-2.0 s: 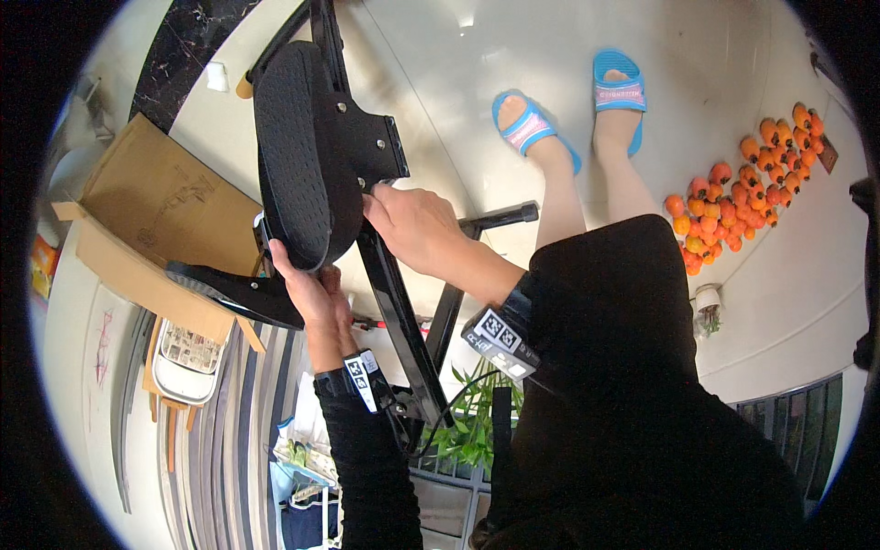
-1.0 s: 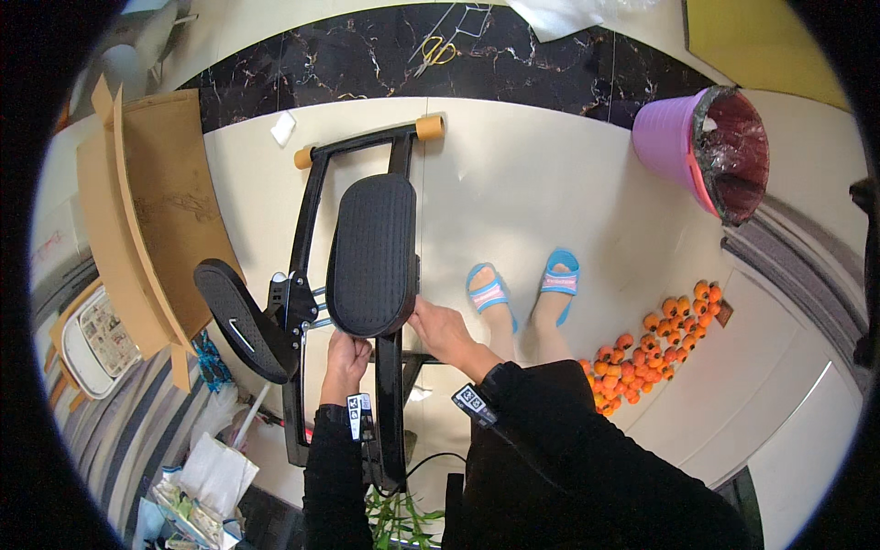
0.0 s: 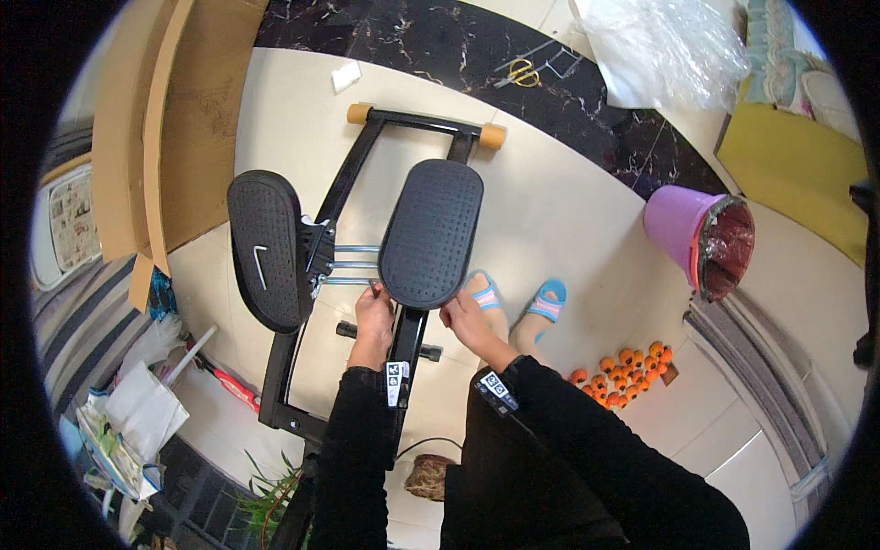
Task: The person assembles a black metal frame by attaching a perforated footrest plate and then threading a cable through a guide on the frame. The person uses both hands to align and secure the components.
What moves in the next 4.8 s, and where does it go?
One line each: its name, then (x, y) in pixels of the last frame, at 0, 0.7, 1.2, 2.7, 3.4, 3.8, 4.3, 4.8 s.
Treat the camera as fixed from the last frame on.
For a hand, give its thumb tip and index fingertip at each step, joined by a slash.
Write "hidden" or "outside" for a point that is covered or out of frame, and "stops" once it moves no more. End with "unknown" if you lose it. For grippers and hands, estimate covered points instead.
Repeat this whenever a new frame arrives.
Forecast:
silver L-shaped hex key: (259, 264) (259, 264) (259, 275) (364, 239) (382, 251) (375, 248) (378, 259) (389, 256)
small flat metal wrench: (373, 287) (391, 283) (400, 313) (498, 327) (490, 255) (478, 259) (478, 269) (477, 277)
left hand: (387, 286)/(389, 285) (401, 280)/(406, 279) (402, 303)/(409, 302) (485, 326)/(488, 314) (488, 255)/(487, 243) (475, 263)/(469, 252) (479, 271)/(472, 259) (484, 279)/(485, 277)
right hand: (448, 293)/(442, 298) (459, 295)/(453, 307) (275, 255)/(270, 254) (357, 232)/(363, 224) (383, 255)/(380, 242) (382, 252)/(379, 240) (387, 258)/(385, 250) (387, 258)/(389, 243)

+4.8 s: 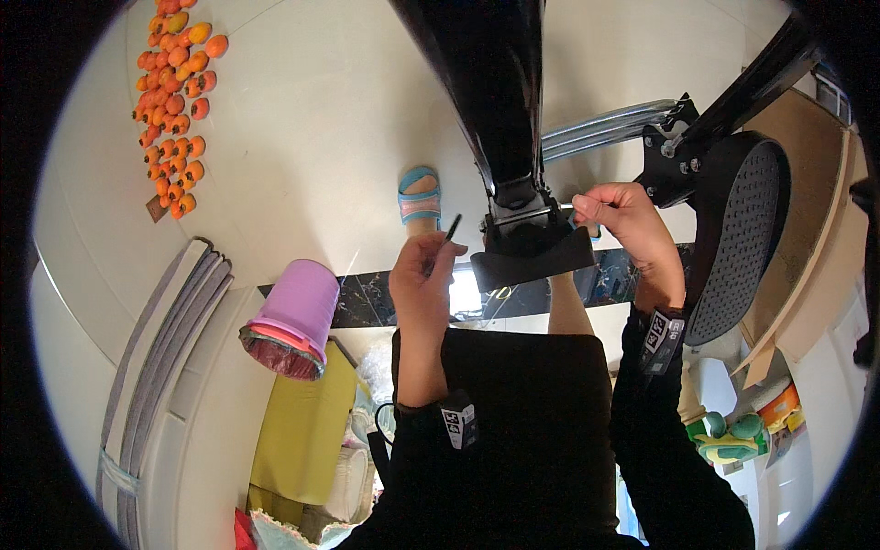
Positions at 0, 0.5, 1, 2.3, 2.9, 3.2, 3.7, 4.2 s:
small flat metal wrench: (452, 230) (429, 206) (455, 180) (453, 193) (466, 200) (471, 202) (476, 204) (468, 201)
left hand: (448, 245)/(441, 228) (414, 217)/(435, 196) (451, 175)/(456, 166) (430, 151)/(446, 178) (456, 156)/(463, 187) (465, 159)/(470, 186) (472, 159)/(474, 186) (462, 157)/(468, 183)

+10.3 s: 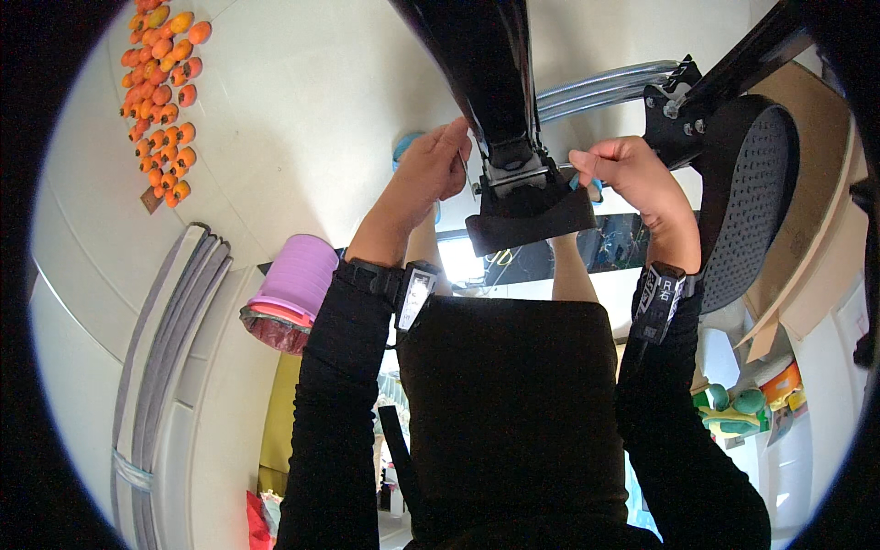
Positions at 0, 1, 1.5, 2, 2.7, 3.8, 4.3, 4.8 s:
silver L-shaped hex key: (569, 166) (576, 163) (574, 159) (585, 159) (589, 159) (590, 162) stops
small flat metal wrench: (465, 165) (475, 161) (479, 160) (484, 159) (490, 163) (489, 177) (485, 182) (481, 188)
left hand: (459, 126)/(466, 156) (468, 111)/(477, 145) (475, 112)/(478, 136) (465, 100)/(485, 145) (475, 102)/(492, 151) (475, 111)/(492, 146) (513, 200)/(506, 187) (482, 156)/(481, 163)
right hand: (572, 156)/(583, 178) (581, 162)/(583, 170) (577, 157)/(580, 164) (588, 152)/(589, 165) (590, 159)/(593, 168) (588, 153)/(606, 178) (586, 150)/(606, 170) (579, 156)/(602, 176)

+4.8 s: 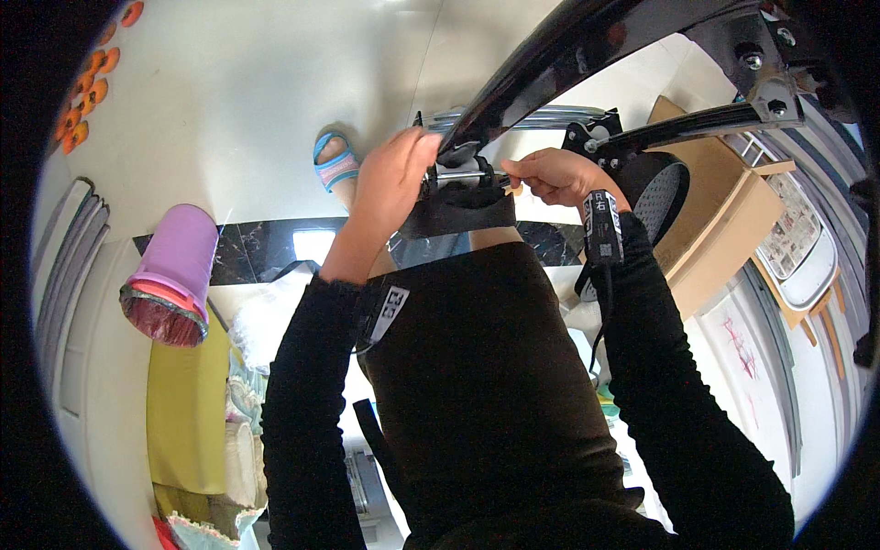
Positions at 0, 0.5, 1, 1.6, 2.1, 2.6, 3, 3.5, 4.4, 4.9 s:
small flat metal wrench: (425, 176) (412, 161) (417, 162) (423, 163) (421, 168) (421, 173) stops
left hand: (437, 148)/(427, 153) (413, 101)/(410, 144) (423, 107)/(417, 149) (426, 107)/(420, 149) (419, 104)/(416, 145) (421, 108)/(420, 151) (427, 107)/(421, 146) (420, 108)/(419, 150) (424, 114)/(420, 153) (420, 120)/(419, 158)

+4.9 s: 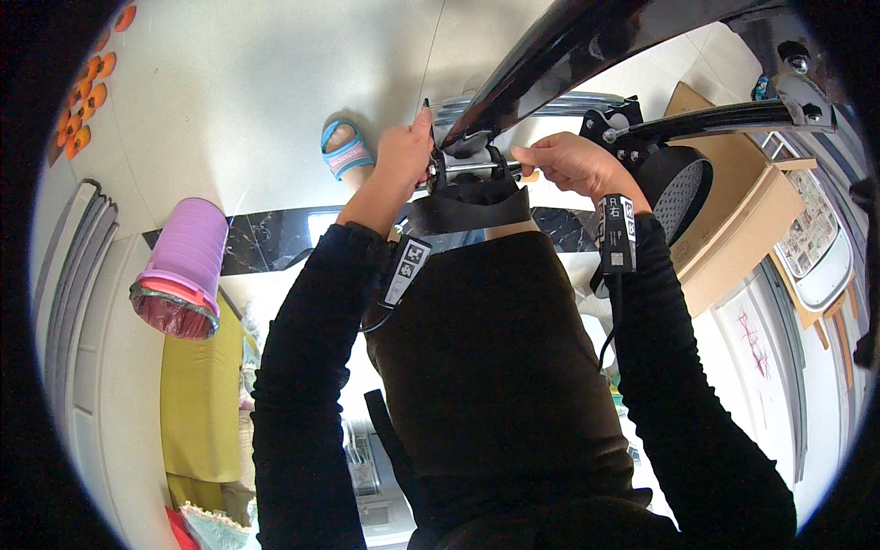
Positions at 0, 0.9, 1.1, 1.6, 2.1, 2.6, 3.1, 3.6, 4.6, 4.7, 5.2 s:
left hand: (428, 107)/(429, 146) (422, 103)/(431, 145) (426, 104)/(431, 145) (421, 109)/(431, 149) (434, 120)/(421, 116) (436, 100)/(434, 137) (438, 174)/(427, 176) (415, 111)/(418, 148) (427, 112)/(426, 147) stops

